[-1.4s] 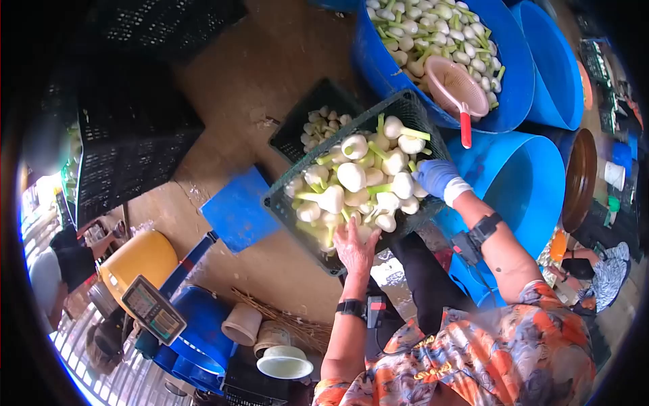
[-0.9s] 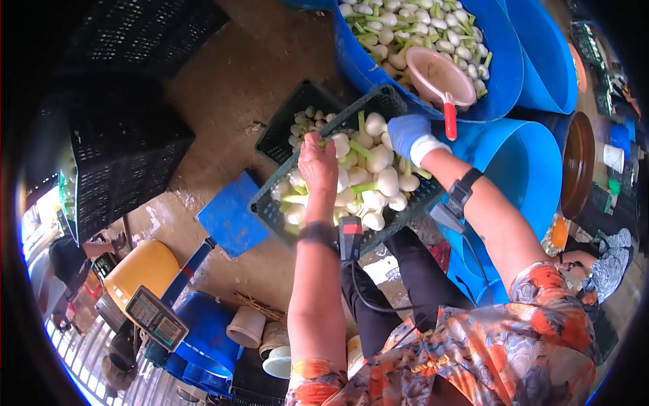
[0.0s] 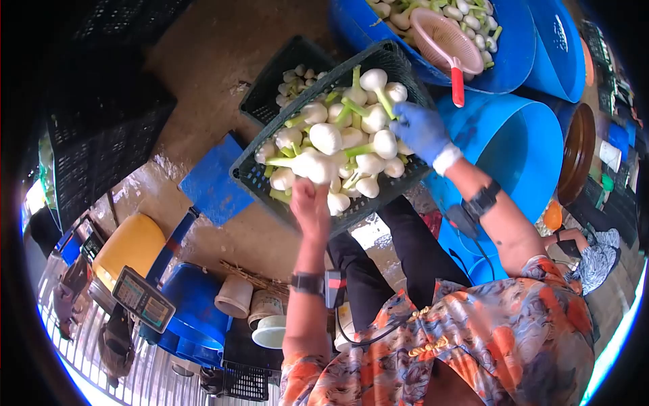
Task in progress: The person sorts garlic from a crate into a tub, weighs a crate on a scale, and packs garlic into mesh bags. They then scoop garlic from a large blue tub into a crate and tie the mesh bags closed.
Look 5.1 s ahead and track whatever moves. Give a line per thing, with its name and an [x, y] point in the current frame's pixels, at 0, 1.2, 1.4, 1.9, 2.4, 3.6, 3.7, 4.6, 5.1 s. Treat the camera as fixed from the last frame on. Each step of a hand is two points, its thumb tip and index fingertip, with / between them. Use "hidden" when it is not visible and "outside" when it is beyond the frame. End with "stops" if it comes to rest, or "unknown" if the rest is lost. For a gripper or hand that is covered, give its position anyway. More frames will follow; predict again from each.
dark green crate of garlic: [335, 142] [341, 148] [347, 141] [343, 148] [258, 216] [218, 205] [212, 203] stops
left hand: [326, 181]/[311, 195] [247, 239]/[254, 236] [272, 193]/[266, 199] [263, 197]/[265, 200] [243, 269]/[246, 266] [244, 258]/[251, 262] [258, 270]/[265, 275] [284, 319]/[283, 316] [300, 310]/[301, 308]
right hand: [392, 126]/[396, 116] [427, 114]/[433, 88] [417, 94]/[420, 79] [415, 106]/[415, 101] [232, 179]/[229, 164] [171, 174]/[163, 162] [171, 182]/[169, 171] [270, 273]/[273, 257] [493, 112]/[497, 108]

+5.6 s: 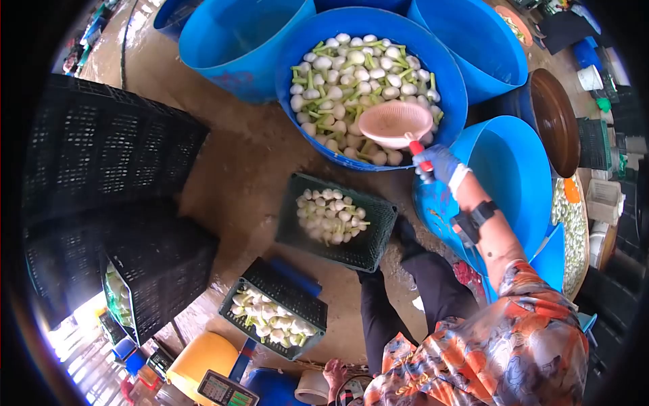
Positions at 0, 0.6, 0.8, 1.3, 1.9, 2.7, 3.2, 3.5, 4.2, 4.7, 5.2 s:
pink strainer scoop with red handle: [396, 124] [371, 121] [372, 113] [381, 99] [283, 202] [263, 319] [263, 313] [262, 311] [259, 333] [254, 315] [316, 158]
small batch of garlic bulbs: hidden hidden hidden [365, 96] [265, 221] [262, 329] [263, 316] [263, 311] [266, 327] [260, 295] [309, 133]
left hand: [339, 361]/[336, 358] [372, 351]/[368, 350] [375, 346]/[372, 346] [370, 352]/[368, 351] [312, 310]/[311, 302] [334, 368]/[336, 364] [333, 366]/[334, 362] [337, 363]/[339, 359] [340, 366]/[342, 362] [337, 368]/[338, 364] [352, 369]/[352, 365]
right hand: [414, 158]/[418, 160] [385, 136]/[389, 134] [373, 132]/[380, 131] [404, 115]/[411, 123] [322, 225]/[331, 221] [284, 322]/[288, 321] [294, 322]/[301, 319] [299, 317]/[304, 315] [292, 325]/[296, 325] [299, 305]/[308, 304] [352, 149]/[359, 156]

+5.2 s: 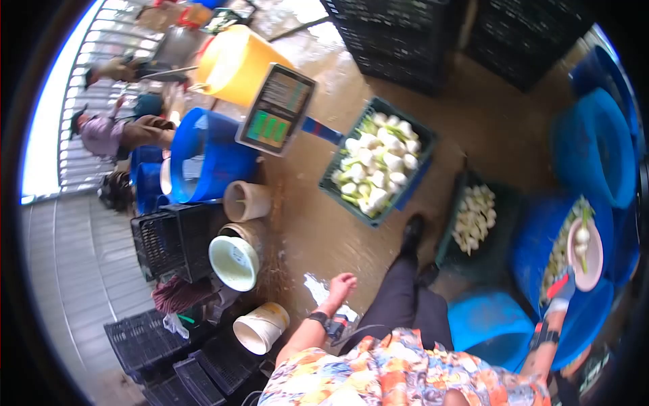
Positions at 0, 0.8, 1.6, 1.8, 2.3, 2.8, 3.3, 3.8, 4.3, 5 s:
dark green crate of garlic: [377, 162] [377, 162] [377, 162] [377, 162] [379, 160] [398, 152] [527, 162] [549, 128] outside outside
pink strainer scoop with red handle: [584, 254] [577, 267] stops
left hand: [354, 277]/[353, 273] [374, 157]/[368, 147] [375, 140]/[366, 134] [362, 153]/[359, 143] [347, 200]/[339, 205] [351, 191]/[348, 191] [426, 124]/[421, 122] [458, 37]/[448, 36] outside outside
right hand: [571, 266]/[567, 270] [463, 224]/[463, 224] [403, 151]/[399, 139] [405, 146]/[400, 134] [401, 116]/[403, 112] [450, 104]/[448, 101] [618, 198]/[616, 180] [616, 204]/[617, 190] unknown

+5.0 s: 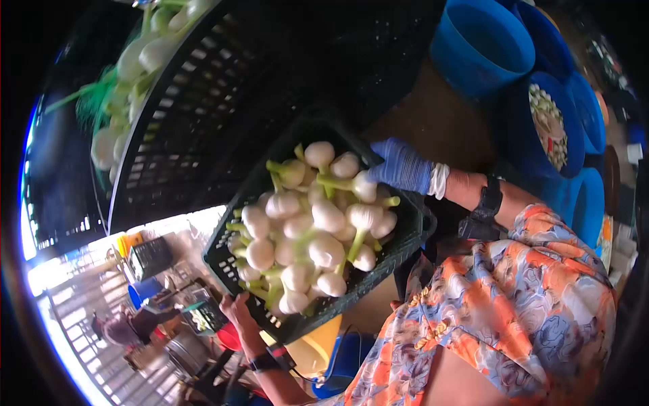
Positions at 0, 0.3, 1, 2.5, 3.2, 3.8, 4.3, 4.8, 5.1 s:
dark green crate of garlic: [312, 225] [310, 242] [308, 236] [302, 230] stops
left hand: [243, 296]/[241, 292] [229, 290]/[234, 298] [236, 284]/[238, 290] [263, 327]/[256, 320] [255, 335]/[253, 329] [303, 276]/[301, 274] [297, 262]/[299, 263] [309, 349]/[297, 355] [332, 314]/[339, 306]
right hand: [368, 175]/[375, 166] [370, 190]/[369, 177] [361, 180]/[363, 172] [371, 144]/[372, 149] [393, 163]/[385, 158] [385, 179]/[375, 176] [387, 177]/[378, 175] [389, 190]/[384, 188] [395, 187]/[386, 186]

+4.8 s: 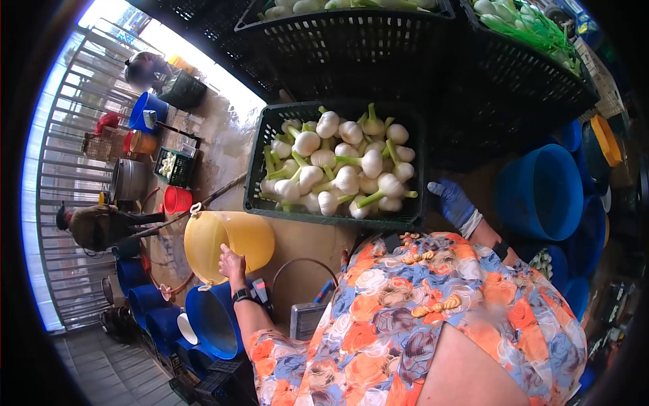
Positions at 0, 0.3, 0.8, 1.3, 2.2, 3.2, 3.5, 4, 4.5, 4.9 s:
dark green mesh net: hidden [428, 202] [384, 227] [370, 223] [351, 214] [319, 199] [311, 204] [290, 176] [292, 179] [286, 176]
left hand: [241, 252]/[228, 248] [302, 233]/[310, 234] [346, 225]/[357, 223] [335, 224]/[339, 226] [253, 229]/[267, 229] [263, 177]/[264, 179] [240, 142]/[247, 148] [258, 117]/[255, 125] [266, 120]/[271, 118] [264, 94]/[263, 100]
right hand: [429, 185]/[427, 182] [433, 188]/[428, 183] [431, 213]/[427, 216] [418, 214]/[423, 219] [424, 157]/[424, 154] [325, 198]/[324, 184] [398, 165]/[411, 136] [397, 174]/[405, 150] stops

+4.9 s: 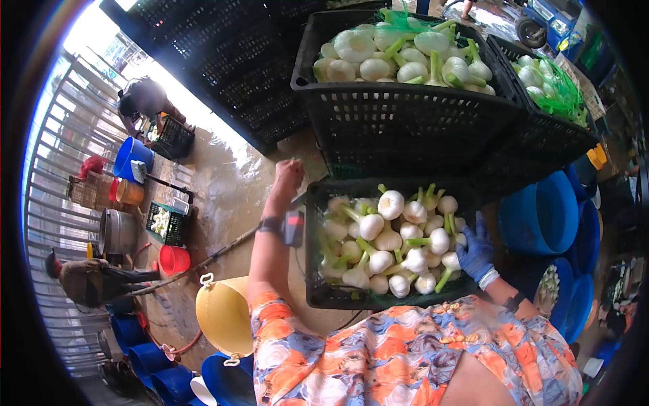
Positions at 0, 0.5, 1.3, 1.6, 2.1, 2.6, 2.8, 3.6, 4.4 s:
dark green mesh net: [324, 249] [328, 259] [440, 200] [435, 200] [464, 246] [474, 250] stops
green plastic tie strip: hidden hidden hidden hidden hidden hidden hidden [588, 99] [552, 162]
left hand: [306, 166]/[305, 173] [331, 213]/[336, 214] [456, 169]/[449, 166] [445, 170]/[437, 168] [465, 169]/[465, 176] [504, 190]/[507, 168] [560, 126]/[561, 115] [375, 231]/[364, 224] [478, 286]/[468, 277]
right hand: [461, 247]/[465, 227] [461, 246]/[470, 226] [487, 188]/[485, 190] [483, 176]/[481, 177] [482, 208]/[477, 206] [595, 144]/[595, 129] [589, 115]/[587, 99] [587, 106]/[580, 79] [542, 165]/[530, 177]

